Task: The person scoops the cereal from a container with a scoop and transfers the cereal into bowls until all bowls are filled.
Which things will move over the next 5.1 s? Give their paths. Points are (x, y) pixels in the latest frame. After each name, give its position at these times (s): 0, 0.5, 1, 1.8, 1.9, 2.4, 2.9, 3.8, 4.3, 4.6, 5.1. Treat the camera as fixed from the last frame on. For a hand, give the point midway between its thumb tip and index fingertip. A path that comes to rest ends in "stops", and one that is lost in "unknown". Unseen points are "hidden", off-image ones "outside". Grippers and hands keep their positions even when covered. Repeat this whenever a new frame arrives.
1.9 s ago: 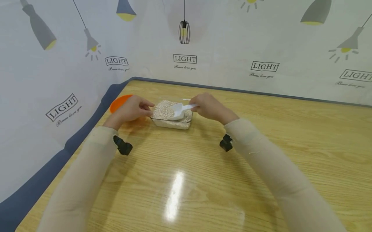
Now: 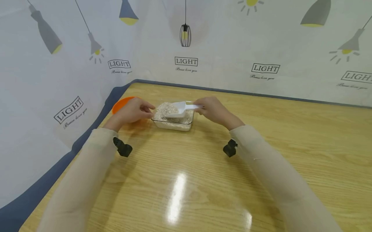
left hand: (156, 113) (155, 111) (150, 108) (134, 104) (132, 104) (123, 105) (118, 106) stops
right hand: (193, 109) (198, 107) (196, 101) (186, 97) (184, 97) (173, 96) (166, 96) (151, 98) (148, 100) stops

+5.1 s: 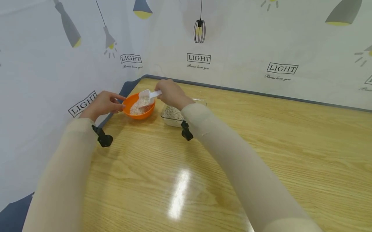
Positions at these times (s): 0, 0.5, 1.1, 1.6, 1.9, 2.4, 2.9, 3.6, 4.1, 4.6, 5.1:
left hand: (129, 105) (129, 105) (129, 105) (130, 105) (130, 105) (135, 100) (151, 100) (165, 108) stops
right hand: (159, 96) (159, 96) (162, 94) (164, 91) (169, 90) (182, 88) (194, 92) (204, 96) (207, 100) (208, 107) (205, 109)

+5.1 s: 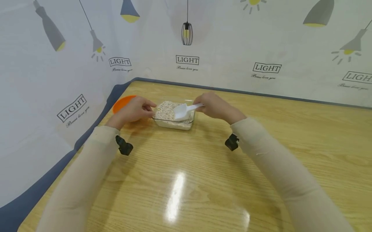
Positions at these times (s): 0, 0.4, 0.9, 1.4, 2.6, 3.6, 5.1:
left hand: (158, 111) (158, 111) (158, 111) (158, 111) (157, 111) (144, 105) (118, 106)
right hand: (194, 109) (191, 108) (187, 109) (190, 106) (192, 107) (195, 98) (163, 94)

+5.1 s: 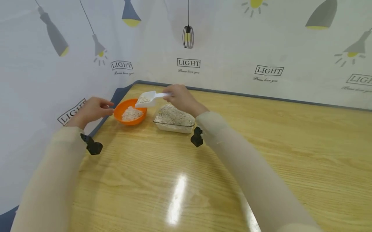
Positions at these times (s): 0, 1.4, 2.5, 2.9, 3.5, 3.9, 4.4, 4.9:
left hand: (120, 109) (123, 111) (122, 110) (122, 110) (133, 105) (146, 107) (156, 112) (158, 114)
right hand: (164, 97) (153, 99) (149, 97) (154, 94) (168, 94) (182, 96) (193, 101) (196, 101)

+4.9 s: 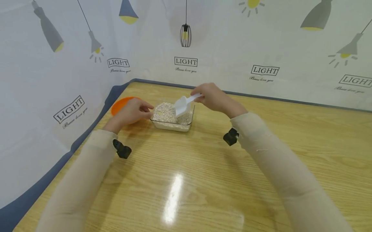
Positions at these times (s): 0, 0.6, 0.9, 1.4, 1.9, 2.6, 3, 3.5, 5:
left hand: (156, 112) (156, 112) (155, 112) (156, 112) (155, 112) (156, 112) (155, 112) (155, 112) (140, 106)
right hand: (193, 100) (191, 97) (191, 97) (190, 101) (190, 104) (189, 108) (187, 108) (188, 109) (192, 101)

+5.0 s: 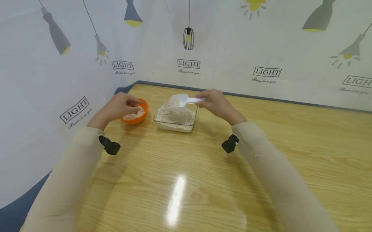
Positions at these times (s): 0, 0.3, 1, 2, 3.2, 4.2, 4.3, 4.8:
left hand: (143, 107) (136, 107) (123, 107) (123, 111) (123, 111) (127, 107) (130, 106) (146, 106)
right hand: (195, 102) (190, 100) (170, 99) (159, 99) (153, 96) (164, 92) (166, 92) (178, 95)

